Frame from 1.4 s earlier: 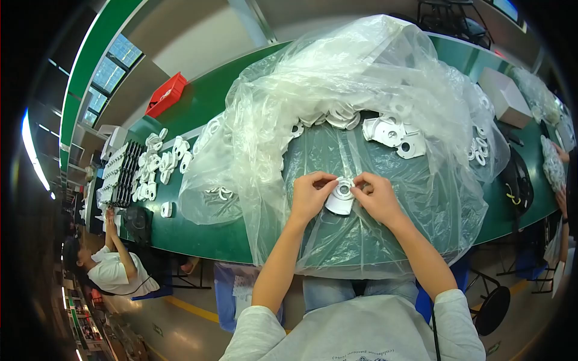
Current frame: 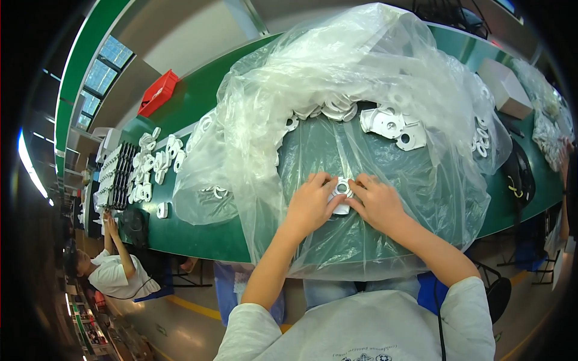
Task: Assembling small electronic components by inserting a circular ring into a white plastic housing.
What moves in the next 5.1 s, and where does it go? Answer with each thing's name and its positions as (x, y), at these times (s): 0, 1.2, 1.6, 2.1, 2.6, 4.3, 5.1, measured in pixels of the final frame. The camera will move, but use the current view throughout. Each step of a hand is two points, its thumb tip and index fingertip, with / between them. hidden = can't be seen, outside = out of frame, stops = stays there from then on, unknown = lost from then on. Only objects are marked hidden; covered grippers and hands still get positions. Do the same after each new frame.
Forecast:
white plastic housing with ring: (341, 196) (341, 161) (341, 168) (347, 178) (352, 183) (346, 179) (350, 182)
left hand: (339, 196)/(336, 180) (339, 167)/(334, 153) (336, 170)/(336, 162) (332, 168)/(335, 162) (335, 177)/(339, 168) (339, 182)/(338, 173) (341, 181)/(339, 172)
right hand: (350, 202)/(350, 184) (352, 163)/(349, 155) (348, 167)/(346, 161) (347, 166)/(344, 164) (350, 165)/(346, 168) (350, 180)/(349, 170) (351, 173)/(346, 167)

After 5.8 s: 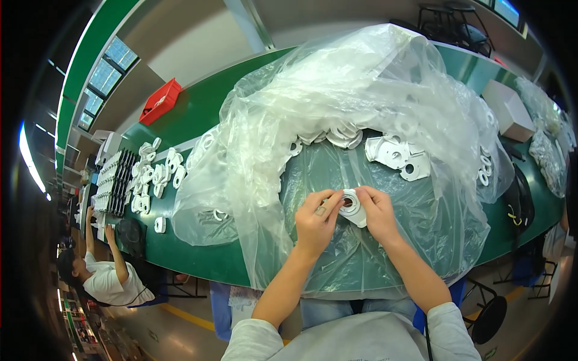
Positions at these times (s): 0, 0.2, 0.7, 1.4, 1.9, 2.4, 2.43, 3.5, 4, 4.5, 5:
white plastic housing with ring: (352, 207) (351, 208) (348, 210) (345, 218) (349, 202) (346, 201) (345, 200) (344, 200) (344, 198) (348, 197) (346, 203)
left hand: (341, 202)/(342, 192) (339, 200)/(340, 192) (342, 204)/(341, 198) (338, 208)/(336, 203) (341, 203)/(336, 186) (333, 197)/(335, 189) (332, 197)/(334, 188) (340, 204)/(339, 182) stops
right hand: (358, 190)/(349, 196) (357, 190)/(348, 196) (352, 198)/(347, 198) (349, 200)/(346, 206) (360, 187)/(348, 186) (358, 189)/(347, 186) (358, 189)/(347, 186) (347, 197)/(342, 193) (347, 201)/(342, 193) (353, 196)/(345, 187) (357, 193)/(347, 191)

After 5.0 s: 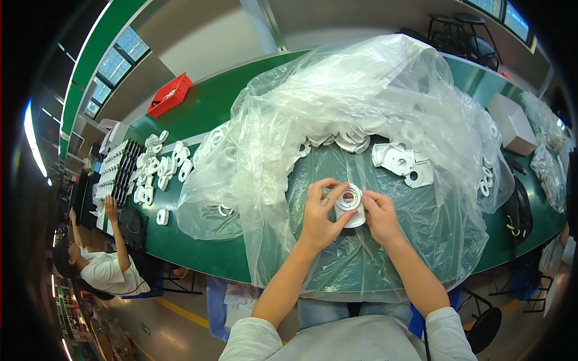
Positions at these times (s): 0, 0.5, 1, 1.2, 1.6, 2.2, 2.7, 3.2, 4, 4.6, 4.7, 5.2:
white plastic housing with ring: (350, 206) (348, 205) (349, 201) (349, 201) (352, 212) (352, 201) (347, 201) (350, 202) (312, 203) (165, 206) (157, 200) (157, 200)
left hand: (352, 210)/(348, 185) (343, 201)/(340, 185) (339, 203)/(341, 194) (340, 204)/(342, 194) (342, 205)/(341, 200) (346, 205)/(345, 194) (339, 199)/(340, 195) (345, 206)/(344, 193) (288, 200)/(294, 201) (168, 217)/(158, 212) (209, 201)/(203, 190) (382, 168)/(391, 157)
right hand: (361, 197)/(351, 194) (355, 200)/(347, 196) (352, 206)/(349, 197) (353, 205)/(349, 198) (352, 206)/(351, 203) (359, 193)/(353, 191) (351, 203)/(348, 192) (353, 205)/(350, 190) (357, 195)/(346, 196) (365, 207)/(359, 209) (392, 215)/(384, 214) (482, 195)/(486, 188)

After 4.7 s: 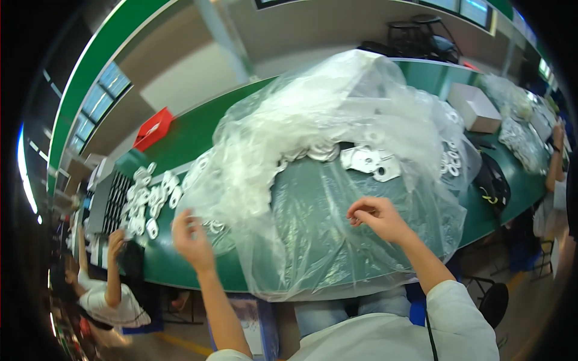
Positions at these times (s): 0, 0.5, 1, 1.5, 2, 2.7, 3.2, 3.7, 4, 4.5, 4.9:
white plastic housing: (354, 159) (361, 161) (342, 196) (317, 194) (322, 202) (320, 206) (338, 202) (334, 206) (333, 207) (325, 216) (325, 219)
white circular insert: hidden (448, 170) (378, 185) (346, 181) (341, 189) (326, 196) (340, 190) (335, 195) (334, 196) (323, 206) (324, 209)
thin white retaining ring: hidden hidden hidden hidden hidden hidden hidden (203, 226) (177, 227) (317, 205) (324, 208)
left hand: (197, 223)/(190, 213) (349, 172)/(355, 160) (337, 200)/(333, 184) (318, 205)/(315, 196) (330, 212)/(315, 193) (324, 201)/(318, 196) (234, 224)/(232, 221) (209, 229)/(205, 228) (176, 229)/(178, 229) (312, 199)/(314, 192) (321, 202)/(323, 194)
right hand: (363, 208)/(355, 210) (450, 176)/(453, 169) (392, 175)/(389, 174) (353, 173)/(348, 177) (343, 181)/(342, 184) (333, 192)/(330, 177) (345, 184)/(336, 185) (338, 191)/(333, 191) (336, 193)/(331, 189) (335, 223)/(320, 198) (334, 225)/(319, 201)

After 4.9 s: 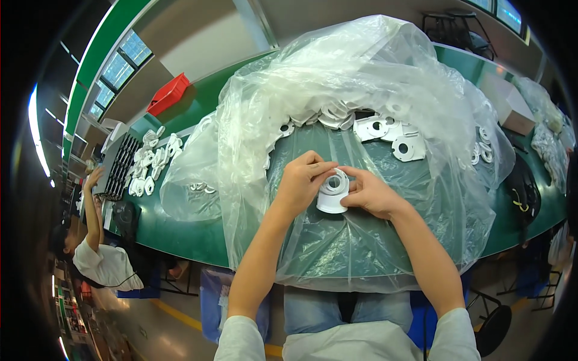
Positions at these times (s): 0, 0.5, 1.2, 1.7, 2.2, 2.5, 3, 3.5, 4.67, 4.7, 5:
white plastic housing: (332, 192) (335, 189) (337, 178) (342, 182) (343, 186) (339, 180) (339, 173) (344, 185) (142, 217) (151, 197) (151, 197)
white circular insert: (334, 182) (337, 179) (337, 166) (340, 172) (342, 176) (336, 169) (339, 172) (341, 181) hidden hidden hidden
thin white retaining ring: (333, 180) (337, 177) (337, 165) (340, 170) (342, 173) (336, 167) (339, 171) (341, 178) hidden hidden hidden
left hand: (331, 173)/(335, 164) (329, 174)/(327, 159) (333, 178)/(330, 158) (327, 169)/(329, 164) (328, 172)/(328, 169) (321, 165)/(323, 164) (332, 176)/(334, 167) (336, 181)/(333, 171) (157, 217)/(152, 213) (153, 213)/(143, 208) (308, 149)/(313, 137)
right hand: (343, 202)/(331, 173) (337, 191)/(332, 167) (343, 175)/(338, 162) (348, 166)/(340, 164) (350, 168)/(343, 169) (350, 165)/(340, 165) (348, 174)/(344, 166) (344, 178)/(343, 175) (344, 172)/(337, 171) (342, 172)/(335, 172) (348, 198)/(337, 191)

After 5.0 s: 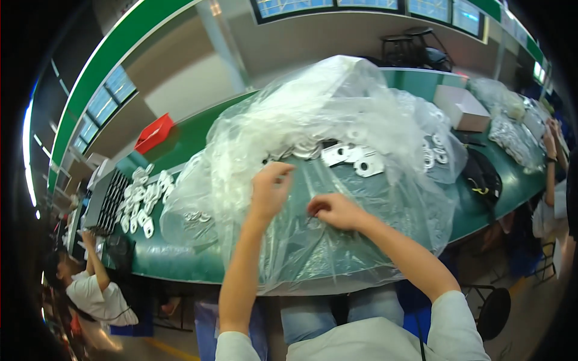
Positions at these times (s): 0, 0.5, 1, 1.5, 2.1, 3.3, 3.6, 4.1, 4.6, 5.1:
white plastic housing: (368, 165) (361, 163) (316, 204) (321, 204) (313, 216) (325, 199) (320, 201) stops
white circular insert: hidden (434, 161) (443, 145) (317, 201) (305, 212) (320, 192) (315, 195) (311, 198) (311, 197) (313, 192)
thin white retaining ring: hidden hidden hidden hidden hidden (181, 233) (240, 208) (309, 194) stops
left hand: (281, 179)/(284, 169) (356, 172)/(356, 165) (304, 194)/(312, 198) (307, 195)/(318, 198) (264, 208)/(264, 205) (178, 232)/(181, 232) (231, 206)/(233, 201) (304, 184)/(305, 182) (308, 187)/(310, 183) (299, 187)/(300, 185)
right hand: (320, 215)/(310, 211) (435, 165)/(433, 162) (444, 144)/(446, 142) (323, 211)/(320, 206) (311, 212)/(302, 211) (325, 188)/(317, 191) (319, 189)/(312, 194) (320, 185)/(309, 197) (316, 202)/(308, 196) (317, 199)/(310, 189)

